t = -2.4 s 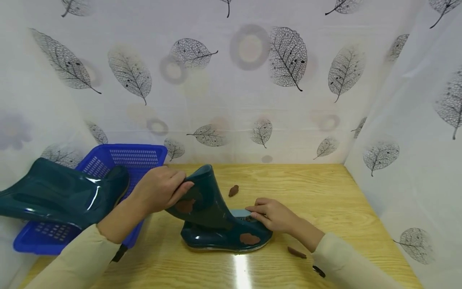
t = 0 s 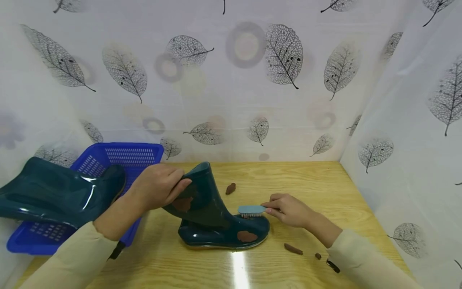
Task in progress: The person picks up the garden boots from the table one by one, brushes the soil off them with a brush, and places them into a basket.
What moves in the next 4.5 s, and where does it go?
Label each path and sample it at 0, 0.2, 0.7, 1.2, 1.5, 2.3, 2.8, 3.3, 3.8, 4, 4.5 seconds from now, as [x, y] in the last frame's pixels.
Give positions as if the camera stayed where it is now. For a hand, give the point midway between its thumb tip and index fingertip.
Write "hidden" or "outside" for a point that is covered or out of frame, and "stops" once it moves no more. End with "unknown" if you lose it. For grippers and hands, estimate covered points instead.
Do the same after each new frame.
light blue scrub brush: [254, 210] [245, 211] [242, 211] [276, 208] [284, 207] [275, 231] [266, 233] [249, 234] [255, 235] [266, 234] [280, 227]
brown soil clump: [247, 236] [247, 236] [247, 236] [247, 236] [246, 236] [246, 232] [243, 232] [242, 227] [242, 228] [243, 232] [245, 232]
brown soil clump: [182, 204] [182, 204] [182, 204] [181, 204] [181, 204] [184, 192] stops
left hand: [181, 185] [181, 185] [181, 185] [180, 184] [179, 185] [179, 170] stops
right hand: [263, 210] [253, 211] [248, 210] [285, 207] [294, 208] [285, 230] [275, 230] [258, 232] [264, 229] [275, 231] [287, 226]

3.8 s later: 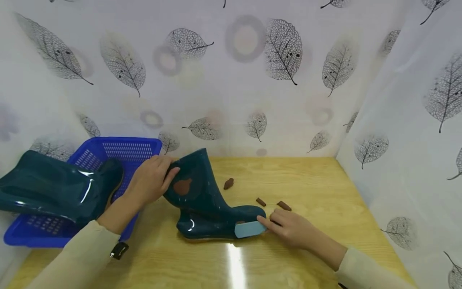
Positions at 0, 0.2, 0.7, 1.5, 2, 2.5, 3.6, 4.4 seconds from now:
light blue scrub brush: [253, 229] [264, 228] [277, 221] [242, 229] [269, 225] [235, 233] [256, 230] [250, 227]
brown soil clump: [240, 222] [240, 226] [243, 226] [241, 226] [240, 226] [229, 225] [239, 223] [277, 284]
right hand: [262, 223] [272, 225] [285, 220] [253, 224] [278, 224] [245, 229] [265, 231] [260, 228]

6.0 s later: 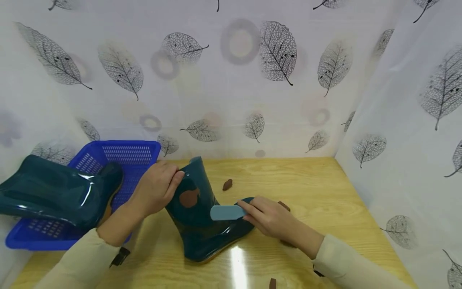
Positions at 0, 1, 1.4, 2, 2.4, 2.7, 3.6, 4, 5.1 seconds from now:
light blue scrub brush: [230, 213] [186, 208] [218, 196] [202, 192] [193, 209] [206, 192] [193, 207] [198, 196] [203, 194]
right hand: [241, 213] [199, 207] [227, 193] [210, 186] [203, 196] [217, 184] [204, 197] [210, 188] [213, 187]

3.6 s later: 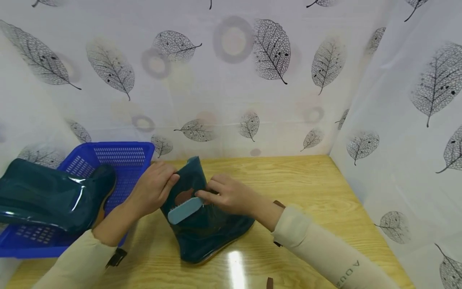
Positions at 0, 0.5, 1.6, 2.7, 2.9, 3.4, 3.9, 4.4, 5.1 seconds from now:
light blue scrub brush: [188, 209] [193, 197] [199, 195] [216, 180] [210, 189] [201, 202] [215, 179] [211, 185] [207, 189]
right hand: [199, 198] [206, 189] [208, 188] [226, 175] [219, 182] [212, 193] [225, 174] [220, 179] [216, 183]

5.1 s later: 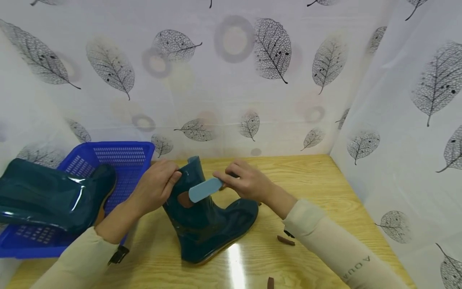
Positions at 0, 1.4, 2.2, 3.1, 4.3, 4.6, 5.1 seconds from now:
light blue scrub brush: [207, 189] [195, 198] [212, 194] [232, 175] [257, 169] [257, 169] [255, 172]
brown soil clump: [185, 200] hidden [190, 195] [209, 190] [267, 262] stops
left hand: [178, 175] [179, 177] [178, 177] [179, 176] [182, 176] [185, 184] [165, 218]
right hand: [217, 182] [205, 189] [221, 187] [242, 173] [267, 170] [267, 171] [264, 175]

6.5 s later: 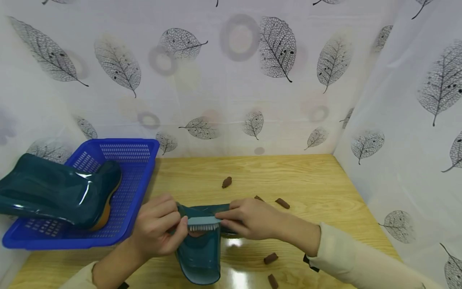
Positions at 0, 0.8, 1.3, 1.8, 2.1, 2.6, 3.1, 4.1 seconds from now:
dark green rubber boot: [202, 239] [201, 240] [204, 238] [202, 230] [204, 233] [203, 231] [203, 226] [199, 222]
light blue scrub brush: [205, 222] [202, 230] [209, 211] [211, 233] [207, 213] [213, 228] [210, 232] [210, 233]
left hand: [177, 224] [176, 226] [178, 227] [178, 229] [178, 229] [180, 234] [181, 232] [171, 214]
right hand: [219, 222] [213, 233] [221, 218] [225, 233] [219, 220] [225, 229] [225, 234] [222, 236]

